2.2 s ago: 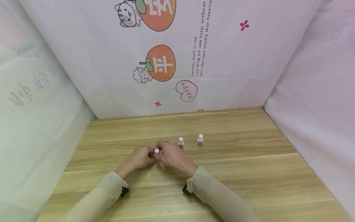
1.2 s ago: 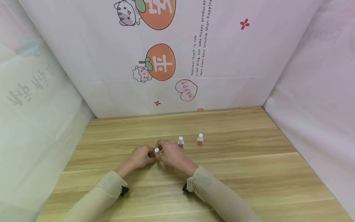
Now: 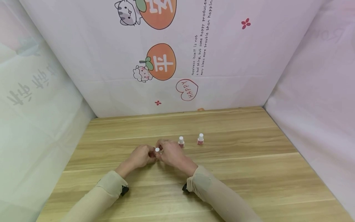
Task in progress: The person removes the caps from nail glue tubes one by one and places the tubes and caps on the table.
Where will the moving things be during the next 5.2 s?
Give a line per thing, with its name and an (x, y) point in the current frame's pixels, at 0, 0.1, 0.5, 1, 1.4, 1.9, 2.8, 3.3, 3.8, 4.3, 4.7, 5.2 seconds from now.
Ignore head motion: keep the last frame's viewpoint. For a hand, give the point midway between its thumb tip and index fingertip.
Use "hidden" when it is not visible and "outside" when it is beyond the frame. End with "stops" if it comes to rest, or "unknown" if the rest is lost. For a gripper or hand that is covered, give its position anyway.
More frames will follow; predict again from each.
small pink and white nail glue bottle: (156, 155) (156, 155) (156, 155) (156, 155) (157, 155) (152, 154) (136, 150) (129, 150) (126, 150) stops
white nail glue brush cap: (158, 150) (157, 150) (158, 147) (158, 146) (159, 144) (161, 143) (159, 146) (156, 149) (150, 154) (142, 156) (137, 156) (132, 157)
left hand: (159, 159) (159, 159) (159, 159) (159, 159) (159, 159) (154, 158) (140, 153) (132, 153) (128, 153) (122, 153) stops
right hand: (160, 151) (160, 150) (160, 148) (160, 147) (161, 144) (161, 144) (161, 146) (157, 149) (151, 154) (143, 155) (138, 155) (135, 157)

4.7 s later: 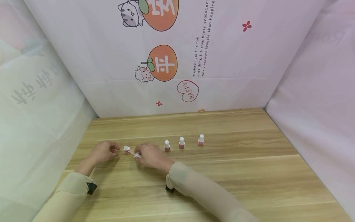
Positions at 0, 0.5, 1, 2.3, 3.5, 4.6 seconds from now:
left hand: (122, 153) (122, 153) (122, 152) (123, 145) (141, 141) (156, 143)
right hand: (138, 155) (136, 157) (136, 157) (149, 153) (161, 154) (171, 148)

